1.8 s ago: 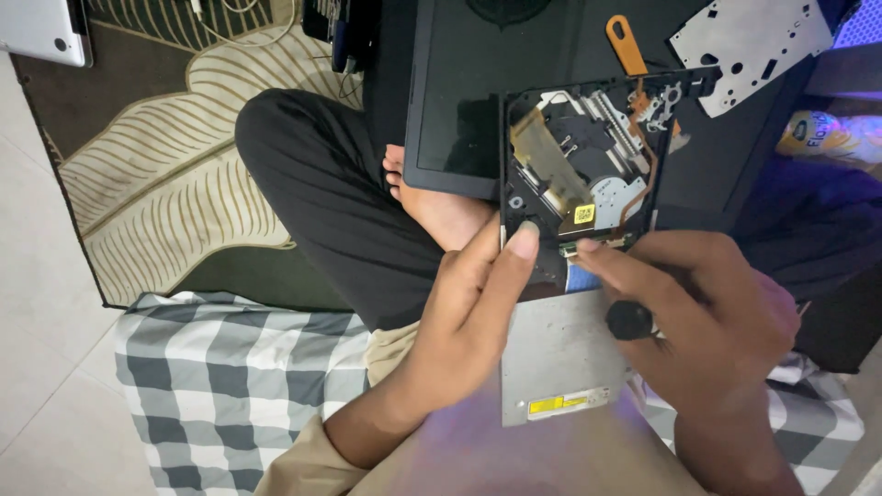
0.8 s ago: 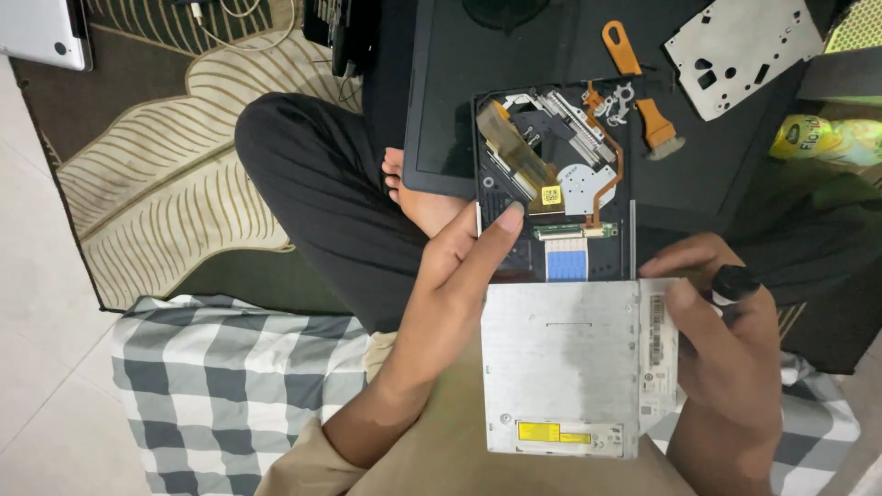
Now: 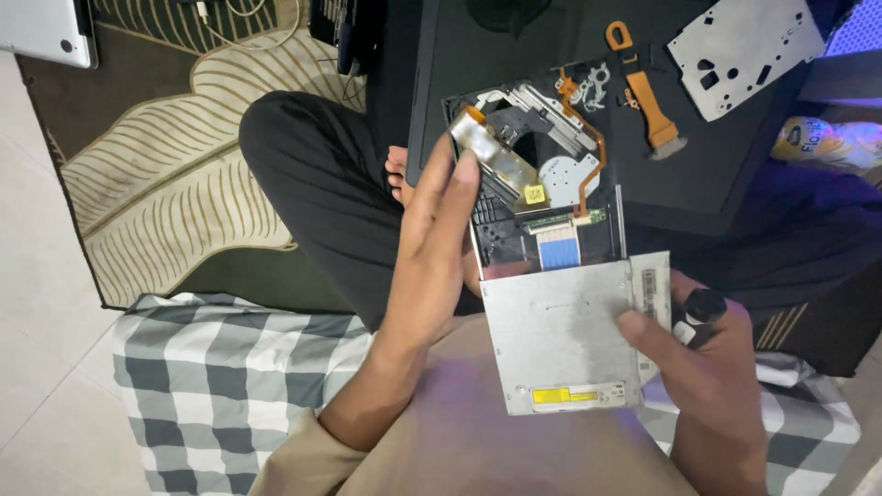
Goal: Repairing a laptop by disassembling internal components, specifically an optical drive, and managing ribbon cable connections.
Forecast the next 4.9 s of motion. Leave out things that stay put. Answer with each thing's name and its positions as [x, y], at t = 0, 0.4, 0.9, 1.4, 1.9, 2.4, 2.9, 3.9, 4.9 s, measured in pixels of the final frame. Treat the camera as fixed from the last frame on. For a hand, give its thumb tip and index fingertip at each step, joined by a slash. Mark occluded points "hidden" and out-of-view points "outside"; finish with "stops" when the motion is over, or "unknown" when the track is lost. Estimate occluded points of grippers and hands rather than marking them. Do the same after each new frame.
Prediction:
optical drive with open tray and silver casing: [557, 251] [569, 257] [555, 258] [568, 257] [573, 260] [575, 261] [577, 260] [561, 247] [578, 253]
black and white screwdriver: [697, 317] [703, 324] [702, 333] [723, 350] [727, 351] [731, 343] [735, 337] [710, 339] [638, 328]
left hand: [473, 172]/[469, 127] [490, 196]/[520, 191] [471, 195]/[494, 149] [547, 259]/[508, 169] [558, 272]/[518, 183] [550, 266]/[515, 214] [536, 256]/[520, 222] [506, 223]/[508, 183] [535, 236]/[543, 227]
right hand: [622, 313]/[616, 282] [626, 307]/[654, 298] [628, 323]/[656, 307] [642, 341]/[679, 324] [650, 337]/[683, 315] [653, 330]/[683, 302] [662, 327]/[678, 296] [640, 324]/[657, 305] [667, 252]/[601, 257]

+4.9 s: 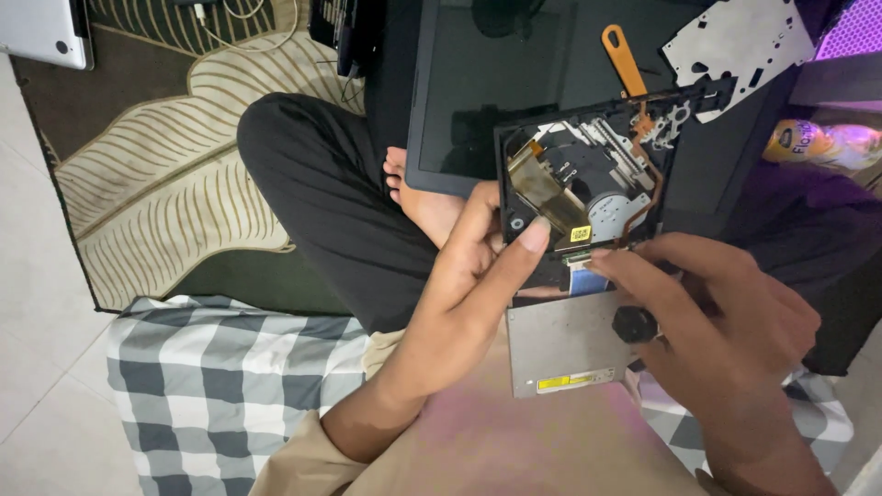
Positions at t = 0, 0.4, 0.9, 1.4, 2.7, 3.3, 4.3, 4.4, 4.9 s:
optical drive with open tray and silver casing: [579, 251] [575, 253] [572, 253] [573, 250] [555, 240] [570, 257] [567, 248] [568, 251] [551, 229]
black and white screwdriver: [638, 325] [628, 311] [621, 303] [615, 296] [583, 278] [757, 284] [708, 272] [709, 270] [655, 230]
left hand: [537, 233]/[544, 225] [533, 234]/[541, 226] [532, 233]/[543, 221] [533, 234]/[536, 231] [537, 218]/[545, 169] [555, 263]/[542, 169] [556, 239]/[536, 168] [557, 237]/[536, 173] [537, 205]/[504, 123]
right hand: [665, 250]/[601, 255] [595, 263]/[606, 257] [622, 271]/[610, 251] [639, 250]/[606, 251] [600, 238]/[583, 232] [693, 246]/[682, 231] [637, 252]/[634, 236] [637, 251]/[635, 236] [607, 219]/[605, 203]

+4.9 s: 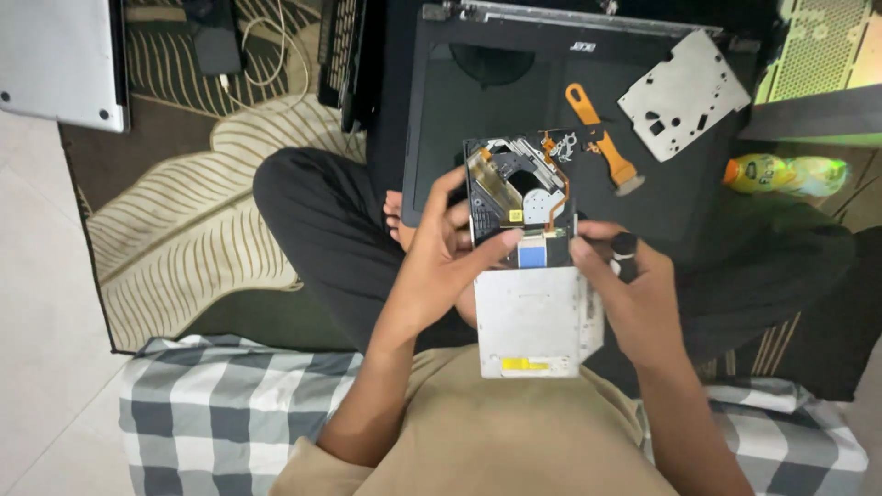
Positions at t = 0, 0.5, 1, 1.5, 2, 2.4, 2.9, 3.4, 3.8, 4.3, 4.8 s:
optical drive with open tray and silver casing: [528, 258] [512, 209] [511, 192] [506, 180] [517, 174] [522, 180] [569, 231] [594, 256] [590, 252] [594, 245] [596, 248]
black and white screwdriver: [622, 256] [586, 191] [590, 205] [642, 271] [576, 285] [609, 287] [750, 282] [784, 309] [763, 307] [765, 296] [780, 294]
left hand: [510, 236]/[480, 169] [463, 146]/[483, 116] [475, 124]/[467, 115] [473, 126]/[487, 99] [482, 127]/[484, 97] [476, 143]/[473, 106] [500, 243]/[475, 184] [514, 277]/[464, 215] [524, 282]/[474, 214] [514, 300]/[491, 202] [494, 293]/[477, 192]
right hand: [578, 247]/[577, 234] [552, 189]/[545, 176] [561, 193]/[563, 161] [610, 253]/[619, 250] [546, 270]/[533, 288] [582, 266]/[582, 246] [699, 275]/[714, 227] [744, 295]/[757, 246] [719, 296]/[736, 233] [724, 284]/[738, 222] [734, 283]/[753, 221]

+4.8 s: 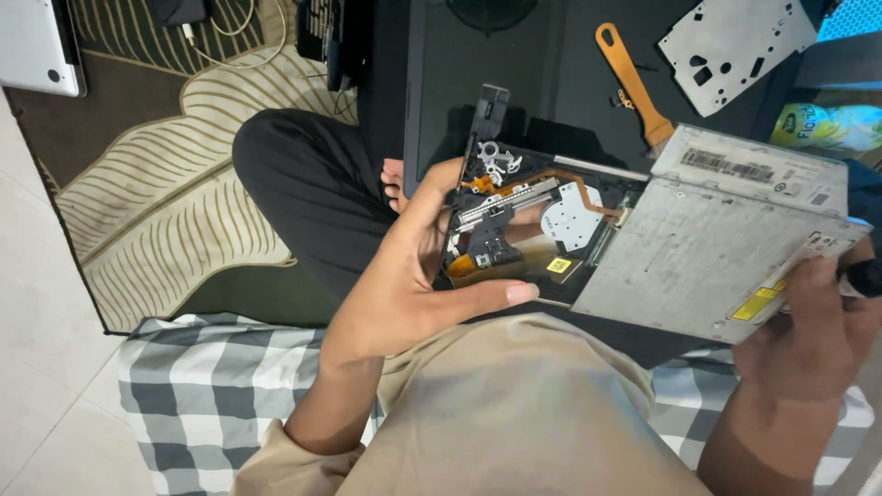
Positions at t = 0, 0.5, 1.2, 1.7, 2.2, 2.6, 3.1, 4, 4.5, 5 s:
optical drive with open tray and silver casing: [645, 230] [641, 225] [639, 228] [637, 225] [634, 226] [635, 227] [633, 227] [630, 227] [631, 226] [615, 183]
black and white screwdriver: [860, 280] [833, 272] [869, 268] [852, 268] [850, 267] [850, 268] [847, 270] [842, 268] [846, 268] [811, 253]
left hand: [529, 291]/[505, 167] [544, 286]/[526, 174] [518, 280]/[483, 158] [529, 282]/[502, 165] [529, 281]/[499, 165] [528, 280]/[498, 163] [528, 284]/[499, 165] [527, 281]/[499, 169] [526, 281]/[496, 167] [493, 206]/[456, 100]
right hand: [803, 266]/[829, 192] [780, 264]/[795, 206] [831, 257]/[860, 195] [787, 262]/[805, 192] [796, 258]/[806, 189] [801, 255]/[806, 187] [797, 258]/[819, 185] [790, 261]/[800, 192] [799, 258]/[809, 189] [720, 255]/[756, 208]

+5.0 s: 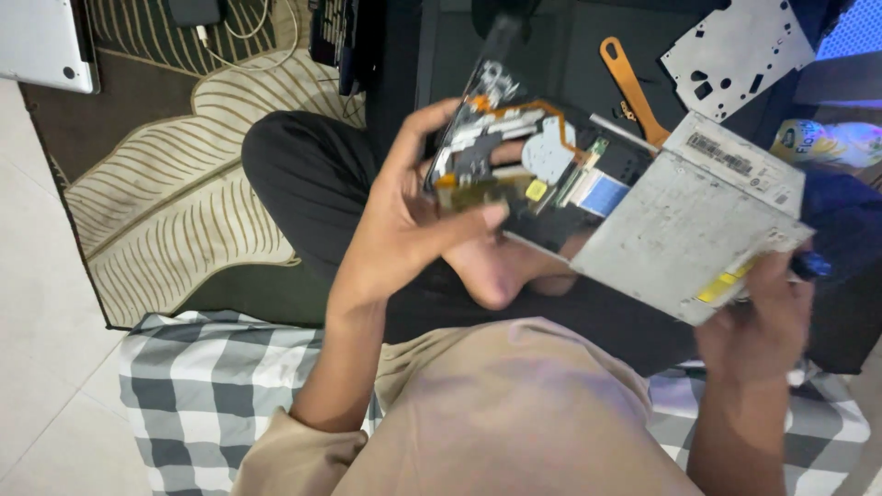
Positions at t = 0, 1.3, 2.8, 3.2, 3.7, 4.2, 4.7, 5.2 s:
optical drive with open tray and silver casing: [617, 193] [527, 145] [520, 124] [521, 125] [523, 129] [527, 136] stops
black and white screwdriver: [808, 266] [612, 280] [645, 141] [619, 118] [698, 136] [774, 125] [786, 120] [781, 120]
left hand: [499, 213]/[466, 109] [488, 20]/[480, 9] [517, 94]/[506, 73] [517, 98]/[506, 76] [521, 100]/[508, 81] [526, 104]/[512, 80] stops
right hand: [719, 266]/[754, 221] [613, 271]/[602, 263] [604, 129]/[634, 124] [572, 110]/[588, 104] [650, 125]/[681, 114] [751, 115]/[756, 101] [748, 110]/[753, 103] [744, 112]/[749, 104]

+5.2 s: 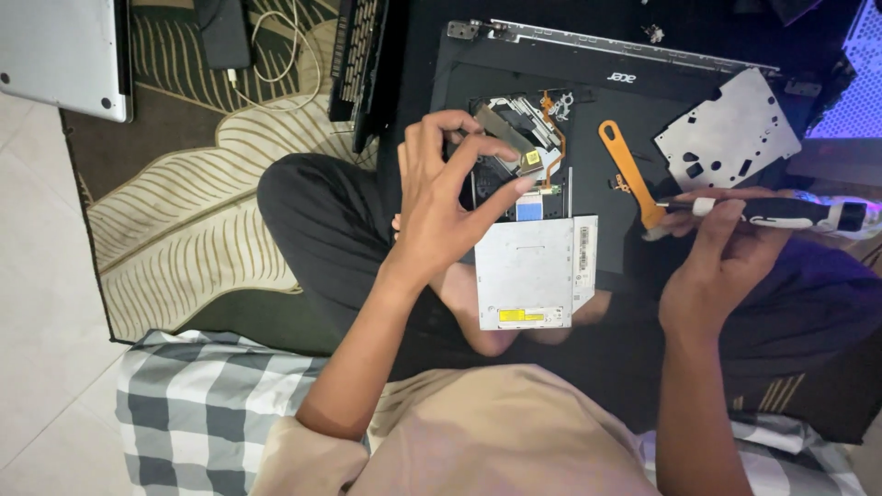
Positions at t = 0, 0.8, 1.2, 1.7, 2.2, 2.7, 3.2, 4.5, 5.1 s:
optical drive with open tray and silver casing: [526, 211] [529, 211] [526, 210] [526, 209] [524, 207] [523, 207] [513, 209] stops
black and white screwdriver: [766, 212] [761, 210] [752, 210] [746, 211] [740, 210] [738, 224] [678, 255] [536, 225] [559, 217]
left hand: [528, 183]/[514, 161] [528, 179]/[515, 162] [521, 173]/[514, 164] [520, 187]/[510, 159] [521, 184]/[509, 164] [494, 167]/[498, 159] [479, 185]/[479, 169] [485, 213]/[480, 156] [489, 194]/[485, 186]
right hand: [731, 201]/[737, 192] [726, 200]/[724, 195] [729, 200]/[733, 191] [732, 199]/[734, 195] [721, 202]/[721, 197] [741, 212]/[725, 206] [641, 233]/[658, 232] [569, 194]/[526, 184] [574, 222]/[556, 187]

